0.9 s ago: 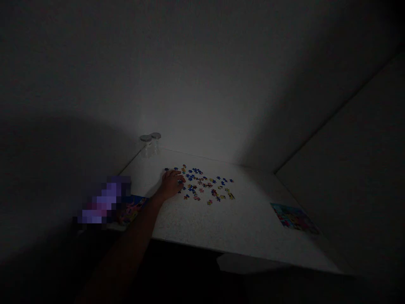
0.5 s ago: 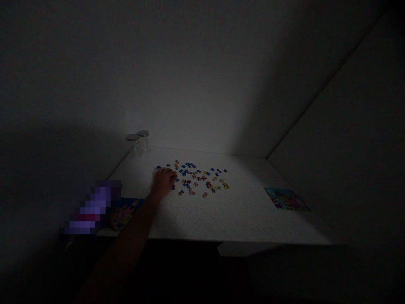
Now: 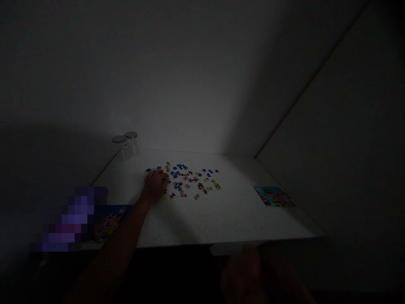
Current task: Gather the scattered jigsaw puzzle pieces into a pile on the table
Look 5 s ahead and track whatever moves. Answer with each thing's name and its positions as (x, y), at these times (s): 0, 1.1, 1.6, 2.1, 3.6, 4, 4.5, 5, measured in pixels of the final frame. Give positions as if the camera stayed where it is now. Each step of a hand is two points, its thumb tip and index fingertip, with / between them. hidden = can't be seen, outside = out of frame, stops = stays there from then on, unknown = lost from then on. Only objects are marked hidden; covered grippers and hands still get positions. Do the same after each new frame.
left hand: (167, 180)/(168, 178) (174, 180)/(174, 180) (173, 180)/(174, 179) (173, 180)/(174, 180) (180, 184)/(183, 184) (180, 187)/(184, 185) (176, 185)/(180, 184) (177, 186)/(182, 180)
right hand: (209, 275)/(201, 258) (218, 183)/(218, 183) (212, 181)/(211, 182) (201, 186)/(204, 185) (207, 183)/(204, 182) (201, 187)/(198, 182) stops

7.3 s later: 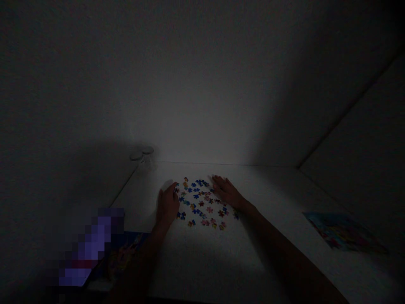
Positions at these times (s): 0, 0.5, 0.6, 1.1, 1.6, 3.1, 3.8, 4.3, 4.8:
left hand: (174, 193)/(176, 184) (174, 196)/(180, 191) (174, 196)/(180, 191) (175, 194)/(177, 189) (178, 195)/(181, 191) (174, 197)/(177, 190) (173, 197)/(175, 195) (193, 213)/(184, 192) (207, 220)/(193, 194)
right hand: (213, 187)/(212, 178) (214, 185)/(212, 183) (208, 184)/(209, 181) (212, 189)/(210, 187) (210, 194)/(208, 193) (213, 182)/(215, 186) (220, 173)/(220, 178) (228, 228)/(235, 198) (210, 209)/(217, 184)

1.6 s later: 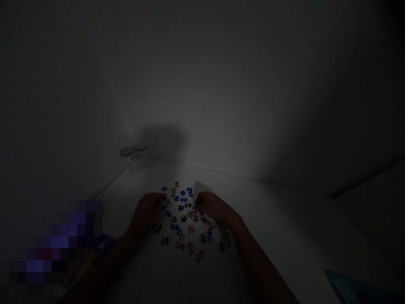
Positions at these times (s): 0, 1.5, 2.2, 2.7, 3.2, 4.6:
colorful jigsaw puzzle pieces: (189, 221) (189, 219) (190, 220) (191, 218) (188, 212) (180, 211)
left hand: (160, 203)/(166, 197) (156, 203)/(163, 195) (155, 202)/(160, 200) (172, 226)/(170, 199) (184, 241)/(178, 205) (165, 218)/(168, 202)
right hand: (197, 209)/(197, 206) (205, 194)/(208, 198) (215, 185)/(216, 190) (208, 258)/(225, 223) (193, 226)/(211, 197) (193, 218)/(198, 203)

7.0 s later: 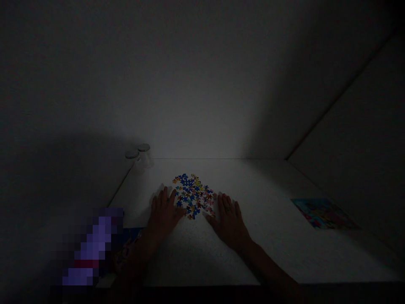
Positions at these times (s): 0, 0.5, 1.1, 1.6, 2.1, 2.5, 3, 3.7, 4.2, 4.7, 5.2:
colorful jigsaw puzzle pieces: (193, 195) (192, 195) (188, 195) (190, 196) (187, 199) (188, 196) (191, 195) (196, 196) (199, 202) (196, 198) (199, 192)
left hand: (182, 209)/(173, 193) (193, 187)/(192, 178) (187, 202)/(182, 186) (186, 201)/(181, 186) (184, 200)/(180, 189) (185, 202)/(180, 189) (192, 210)/(185, 191) (211, 227)/(205, 203) (197, 209)/(203, 199) (208, 189)/(207, 180) (202, 188)/(200, 178)
right hand: (207, 217)/(219, 194) (188, 213)/(203, 187) (191, 199)/(195, 181) (190, 189)/(192, 187) (186, 182)/(186, 185) (193, 187)/(196, 177) (195, 195)/(197, 178) (183, 183)/(184, 173) (219, 218)/(214, 206) (175, 230)/(196, 203) (184, 213)/(192, 196)

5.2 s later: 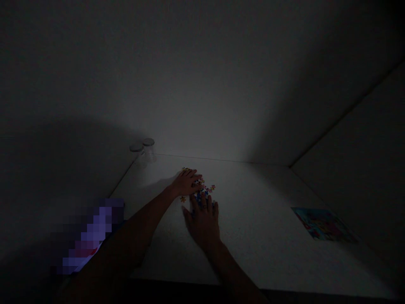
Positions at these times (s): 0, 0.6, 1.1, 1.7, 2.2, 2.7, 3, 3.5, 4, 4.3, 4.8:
colorful jigsaw puzzle pieces: (199, 192) (200, 188) (198, 191) (192, 197) (198, 193) (202, 195) (197, 190) (191, 187) (198, 188) (201, 184) (203, 184)
left hand: (203, 188)/(201, 178) (197, 184)/(194, 174) (198, 208)/(193, 189) (209, 229)/(204, 202) (221, 215)/(215, 194) (197, 180)/(195, 173) (191, 184)/(188, 176) (193, 203)/(188, 189) (215, 218)/(210, 199) (224, 210)/(218, 193) (220, 190)/(220, 182)
right hand: (184, 211)/(192, 195) (204, 206)/(212, 191) (203, 185)/(205, 175) (179, 185)/(177, 178) (220, 201)/(222, 189) (201, 218)/(216, 194) (194, 203)/(204, 185) (190, 183)/(193, 171) (203, 170)/(196, 167) (224, 184)/(218, 178) (215, 207)/(224, 185)

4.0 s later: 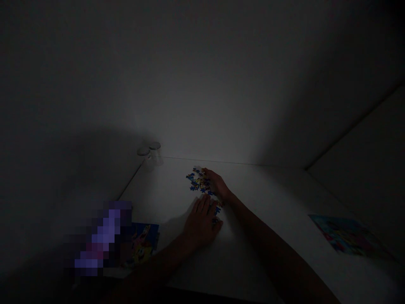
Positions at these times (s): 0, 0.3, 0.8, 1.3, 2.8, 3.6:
colorful jigsaw puzzle pieces: (204, 191) (208, 187) (210, 187) (214, 191) (190, 184) (184, 180)
left hand: (223, 223)/(217, 203) (232, 215)/(225, 196) (228, 194)/(228, 185) (212, 184)/(217, 179) (181, 176)/(181, 171) (170, 175)/(174, 171)
right hand: (210, 173)/(202, 169) (232, 188)/(225, 181) (222, 212)/(232, 188) (219, 217)/(231, 189) (189, 192)/(198, 174) (192, 184)/(191, 179)

